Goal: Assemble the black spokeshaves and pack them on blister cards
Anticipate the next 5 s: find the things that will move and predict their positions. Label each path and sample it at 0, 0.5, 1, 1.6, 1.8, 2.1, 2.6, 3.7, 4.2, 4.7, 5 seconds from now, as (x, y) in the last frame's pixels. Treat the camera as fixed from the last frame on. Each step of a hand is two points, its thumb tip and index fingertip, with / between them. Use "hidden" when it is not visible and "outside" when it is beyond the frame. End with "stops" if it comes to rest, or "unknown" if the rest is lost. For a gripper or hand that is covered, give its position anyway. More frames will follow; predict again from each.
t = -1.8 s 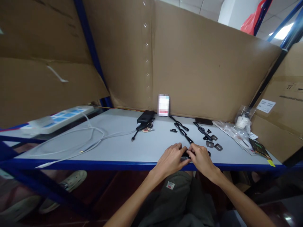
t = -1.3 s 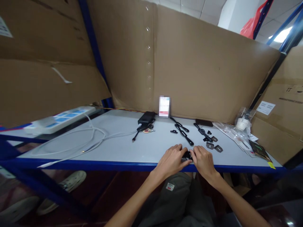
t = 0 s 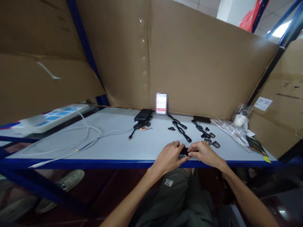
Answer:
right hand: (190, 153)/(187, 155) (188, 151)/(186, 152) (186, 150)/(186, 154) (190, 150)/(189, 154) (189, 149)/(189, 156) (188, 147)/(186, 148) (189, 148)/(188, 152) (186, 147)/(189, 156) stops

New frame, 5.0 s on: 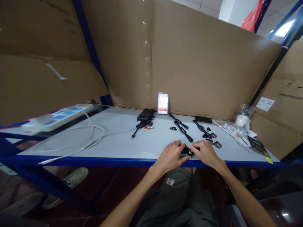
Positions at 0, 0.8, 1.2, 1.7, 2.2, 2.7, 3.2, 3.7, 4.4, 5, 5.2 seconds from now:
right hand: (189, 146)/(192, 154) (197, 152)/(193, 149) (197, 152)/(187, 149) (191, 154)/(187, 156) (192, 148)/(188, 148) (195, 147)/(193, 147) (196, 153)/(195, 153) stops

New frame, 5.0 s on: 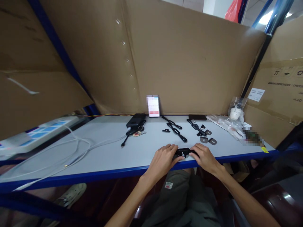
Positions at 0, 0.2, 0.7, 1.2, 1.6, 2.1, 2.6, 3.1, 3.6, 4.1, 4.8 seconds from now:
left hand: (182, 157)/(177, 154) (182, 157)/(177, 154) (182, 157)/(178, 154) (178, 153)/(178, 152) (178, 152)/(177, 154) (179, 156)/(177, 154) (179, 155)/(178, 155) (179, 154)/(178, 155) (178, 152)/(178, 152) stops

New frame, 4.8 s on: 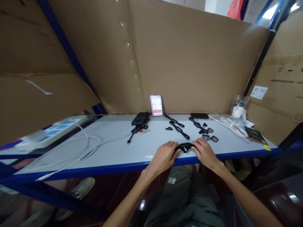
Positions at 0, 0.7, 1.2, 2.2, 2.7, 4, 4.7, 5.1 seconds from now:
black spokeshave with blade and screw: (185, 147) (184, 147) (183, 147) (184, 149) (184, 149) (181, 149) (183, 148) (151, 134)
left hand: (179, 150)/(178, 150) (178, 150)/(178, 151) (176, 149)/(177, 151) (177, 149)/(177, 152) (179, 151)/(178, 152) (177, 150)/(176, 154) (175, 150)/(176, 151) (146, 139)/(145, 139)
right hand: (193, 146)/(190, 144) (186, 149)/(186, 152) (187, 144)/(188, 148) (190, 150)/(193, 150) (191, 151)/(193, 151) (185, 153)/(186, 152) (193, 141)/(194, 141) (198, 137)/(198, 138)

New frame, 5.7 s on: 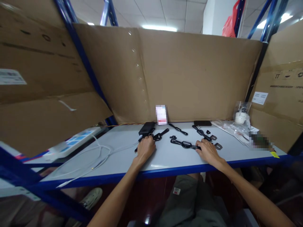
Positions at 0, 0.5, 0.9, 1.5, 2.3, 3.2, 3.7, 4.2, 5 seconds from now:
black spokeshave body: (186, 144) (185, 146) (184, 146) (183, 146) (183, 152) stops
gray slotted steel blade: (209, 144) (209, 144) (209, 144) (207, 145) (182, 147) (183, 155) stops
small black cap iron: (208, 132) (208, 132) (208, 132) (208, 132) (208, 132) (208, 132) (208, 132) (213, 129) (184, 153)
left hand: (156, 142)/(152, 139) (160, 142)/(160, 137) (177, 146)/(178, 144) (179, 150)/(179, 149) (175, 154)/(178, 154) (176, 154)/(178, 154) (176, 154)/(178, 154) (176, 154)/(178, 154) (182, 157)/(179, 154)
right hand: (197, 149)/(197, 146) (198, 148)/(196, 144) (214, 141)/(213, 141) (208, 144)/(207, 140) (185, 147)/(183, 147) (204, 129)/(204, 127) (207, 130)/(208, 127) (208, 126)/(209, 123) (198, 133)/(196, 133)

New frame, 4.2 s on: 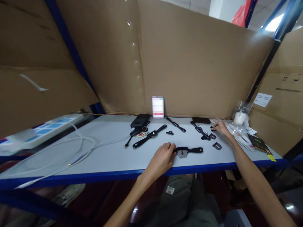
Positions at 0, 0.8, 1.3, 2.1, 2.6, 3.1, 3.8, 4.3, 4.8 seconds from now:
small black cap iron: (213, 128) (182, 151) (182, 151) (179, 152) stops
left hand: (173, 152)/(176, 152) (180, 156)/(176, 152) (180, 156)/(176, 151) (179, 157)/(176, 152) (180, 156)/(176, 151) (181, 156)/(177, 150) stops
right hand: (208, 124)/(209, 121) (197, 131)/(196, 130) (204, 131)/(204, 128) (181, 149)/(180, 151) (182, 151)/(181, 153) (183, 151)/(179, 151) (183, 151)/(180, 149) (181, 152)/(182, 152) (185, 152)/(180, 155)

